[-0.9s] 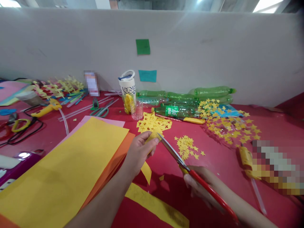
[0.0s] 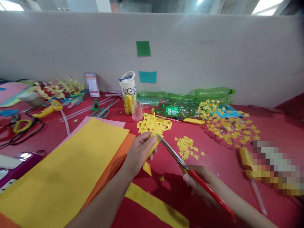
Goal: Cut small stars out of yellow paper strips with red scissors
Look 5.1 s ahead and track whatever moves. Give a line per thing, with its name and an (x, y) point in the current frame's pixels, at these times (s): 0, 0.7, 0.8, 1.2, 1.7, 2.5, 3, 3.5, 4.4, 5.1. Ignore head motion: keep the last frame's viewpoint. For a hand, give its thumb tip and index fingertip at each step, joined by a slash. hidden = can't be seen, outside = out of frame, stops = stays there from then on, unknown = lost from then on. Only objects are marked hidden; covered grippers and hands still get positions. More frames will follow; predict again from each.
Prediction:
yellow paper strip: (148, 156) (162, 161) (162, 164) (153, 165) (150, 165) (162, 160) (148, 158) (153, 142) (136, 139) (136, 135)
left hand: (157, 137)/(157, 145) (159, 141)/(155, 151) (159, 141)/(154, 151) (158, 143)/(157, 149) (156, 144)/(156, 149) (158, 141)/(157, 150) (156, 139)/(156, 145) (170, 149)/(174, 169) (153, 137)/(153, 151) (153, 138)/(153, 146)
right hand: (179, 180)/(192, 187) (182, 177)/(188, 191) (183, 177)/(189, 192) (184, 177)/(194, 191) (183, 178)/(191, 191) (181, 175)/(189, 192) (178, 176)/(189, 190) (182, 168)/(190, 185) (181, 180)/(191, 189) (182, 176)/(192, 189)

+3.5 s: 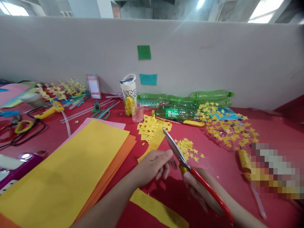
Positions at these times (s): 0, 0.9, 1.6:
red-handled scissors: (192, 172) (190, 178) (191, 177)
yellow paper strip: (153, 144) (137, 141) (136, 137)
left hand: (170, 151)/(173, 170) (154, 139)/(153, 153) (153, 140)/(153, 148)
right hand: (181, 170)/(189, 187) (181, 182)/(190, 192) (182, 178)/(192, 191)

